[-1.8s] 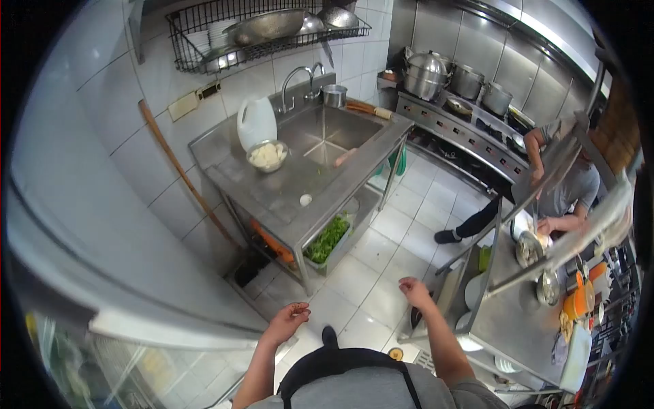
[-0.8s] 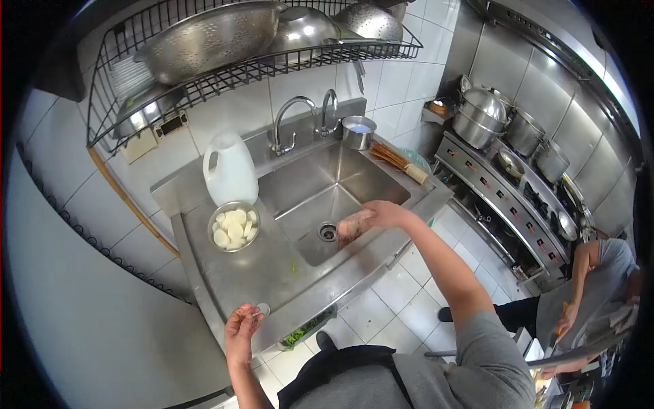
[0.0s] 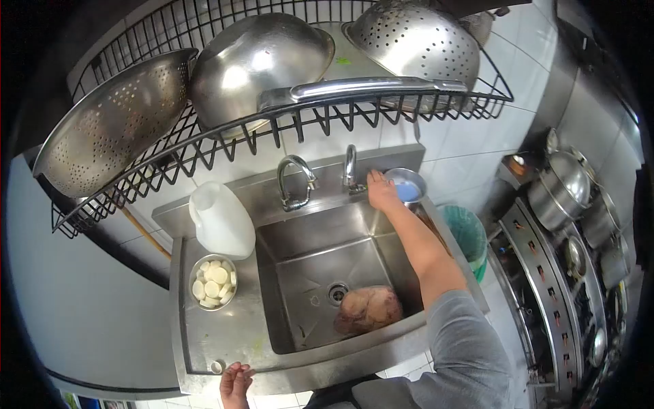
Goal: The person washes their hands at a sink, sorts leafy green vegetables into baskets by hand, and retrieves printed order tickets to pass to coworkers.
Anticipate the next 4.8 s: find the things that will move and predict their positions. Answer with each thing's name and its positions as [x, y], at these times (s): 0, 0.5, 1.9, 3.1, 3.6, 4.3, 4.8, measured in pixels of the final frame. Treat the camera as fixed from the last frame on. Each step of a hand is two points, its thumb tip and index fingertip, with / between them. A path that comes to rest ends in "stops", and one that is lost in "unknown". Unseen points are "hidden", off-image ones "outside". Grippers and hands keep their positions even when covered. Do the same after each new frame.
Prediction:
left hand: [240, 374]/[239, 364] [324, 301]/[326, 296] [329, 231]/[341, 233] [341, 225]/[345, 232] [347, 236]/[345, 241] [285, 340]/[284, 341] outside
right hand: [373, 192]/[372, 179] [328, 243]/[324, 243] [336, 235]/[331, 236] [348, 248]/[339, 230] [355, 261]/[344, 251] [368, 169]/[364, 170] [255, 320]/[253, 312]

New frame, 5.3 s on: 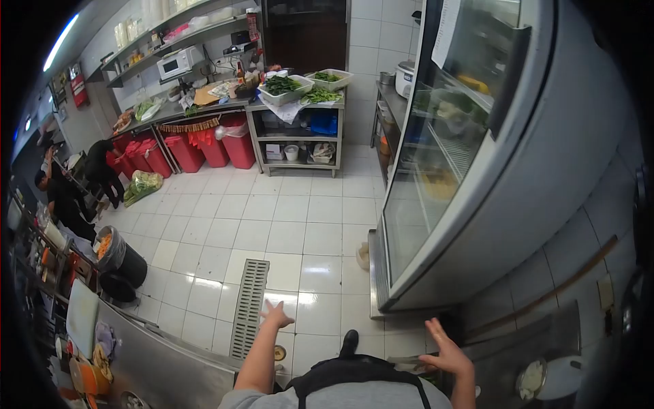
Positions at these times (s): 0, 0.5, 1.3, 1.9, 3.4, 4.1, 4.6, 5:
left hand: [292, 321]/[280, 302] [265, 335]/[254, 335] [285, 183]/[281, 182] [293, 157]/[290, 158] [321, 79]/[318, 79] [328, 72]/[325, 71] [325, 73]/[321, 71] [325, 67]/[323, 66]
right hand: [422, 355]/[429, 323] [325, 208]/[322, 202] [361, 175]/[363, 176] [363, 131]/[365, 132] [330, 80]/[327, 79] [333, 70]/[327, 67] [333, 72]/[332, 73] [329, 66]/[328, 68]

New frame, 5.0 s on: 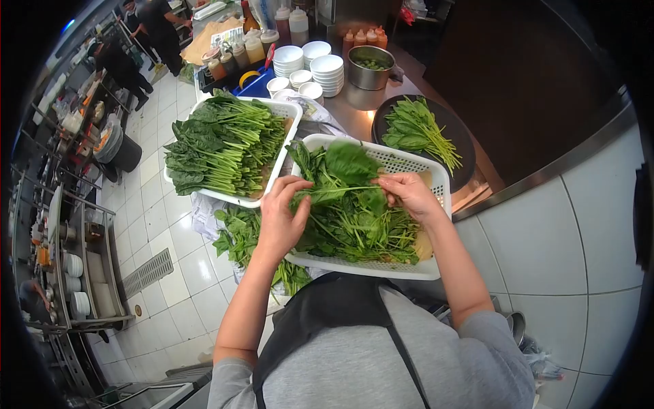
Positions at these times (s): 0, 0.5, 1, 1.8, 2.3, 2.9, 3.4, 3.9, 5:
green leaf with stem: [347, 174] [338, 172] [329, 164] [326, 159] [335, 162] [362, 132] [420, 114] hidden hidden
left hand: [309, 200]/[310, 187] [325, 177]/[335, 177] [335, 172]/[314, 175] [340, 193]/[334, 194] [312, 165]/[310, 158] [291, 167]/[283, 155] [287, 202]/[286, 193] [280, 211]/[278, 204] [297, 175]/[300, 173]
right hand: [379, 183]/[373, 184] [369, 189]/[360, 188] [357, 192]/[351, 193] [334, 179]/[333, 181] [341, 188]/[338, 191] [386, 133]/[381, 135] [431, 124]/[434, 124] [362, 208]/[361, 198] [373, 197]/[366, 201]

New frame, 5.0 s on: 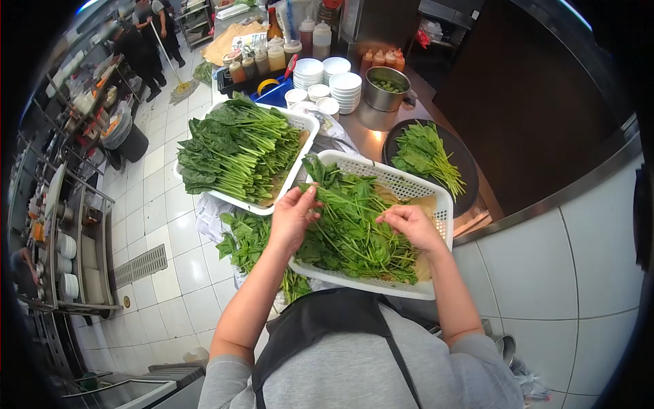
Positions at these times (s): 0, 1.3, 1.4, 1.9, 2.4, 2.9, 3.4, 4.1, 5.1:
green leaf with stem: hidden [340, 172] [328, 168] [323, 170] [372, 132] [425, 141] hidden hidden hidden
torn-off green leaf: hidden hidden hidden hidden [235, 197] [248, 222] hidden hidden hidden
left hand: [314, 189]/[316, 187] [330, 141]/[327, 138] [314, 140]/[314, 138] [340, 211]/[330, 200] [254, 228]/[259, 222] [274, 239]/[256, 229] [316, 213]/[312, 205] [249, 211]/[254, 196] [312, 173]/[332, 170]
right hand: [384, 217]/[376, 220] [344, 211]/[340, 199] [345, 206]/[339, 204] [343, 194]/[329, 195] [403, 162]/[388, 163] [426, 161]/[428, 159] [347, 186]/[344, 186] [344, 208]/[347, 201] [359, 210]/[348, 199]

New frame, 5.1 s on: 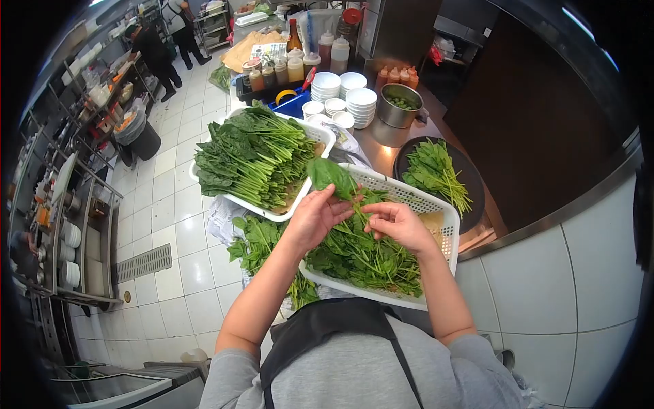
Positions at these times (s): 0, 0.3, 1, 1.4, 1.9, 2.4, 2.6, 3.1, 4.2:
bunch of sorted leafy greens: [436, 173] [436, 173] [436, 173] [436, 173] [437, 163] [439, 159] [444, 148] [431, 173] [428, 170]
green leaf with stem: [336, 184] [323, 194] [342, 171] [437, 161] hidden hidden hidden hidden hidden
left hand: [331, 183]/[349, 181] [307, 181]/[311, 174] [299, 192]/[300, 180] [282, 227]/[284, 218] [299, 235]/[299, 227] [305, 234]/[305, 226] [306, 235]/[306, 228] [290, 238]/[293, 229] [130, 279]/[130, 271]
right hand: [372, 221]/[362, 210] [376, 218]/[370, 217] [388, 147]/[386, 145] [454, 165]/[455, 163] [438, 191]/[457, 167] [443, 171]/[447, 168] [446, 173]/[456, 161] [451, 175]/[456, 160] [221, 190]/[229, 148]

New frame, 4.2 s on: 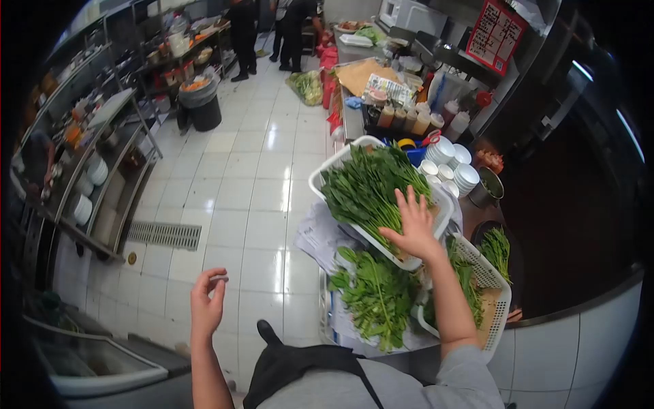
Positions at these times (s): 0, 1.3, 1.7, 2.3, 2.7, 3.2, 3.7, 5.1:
white paper order ticket: hidden hidden hidden hidden [408, 4] [318, 22] outside hidden
white paper order ticket: hidden hidden hidden hidden hidden [312, 30] [299, 36] [286, 42]

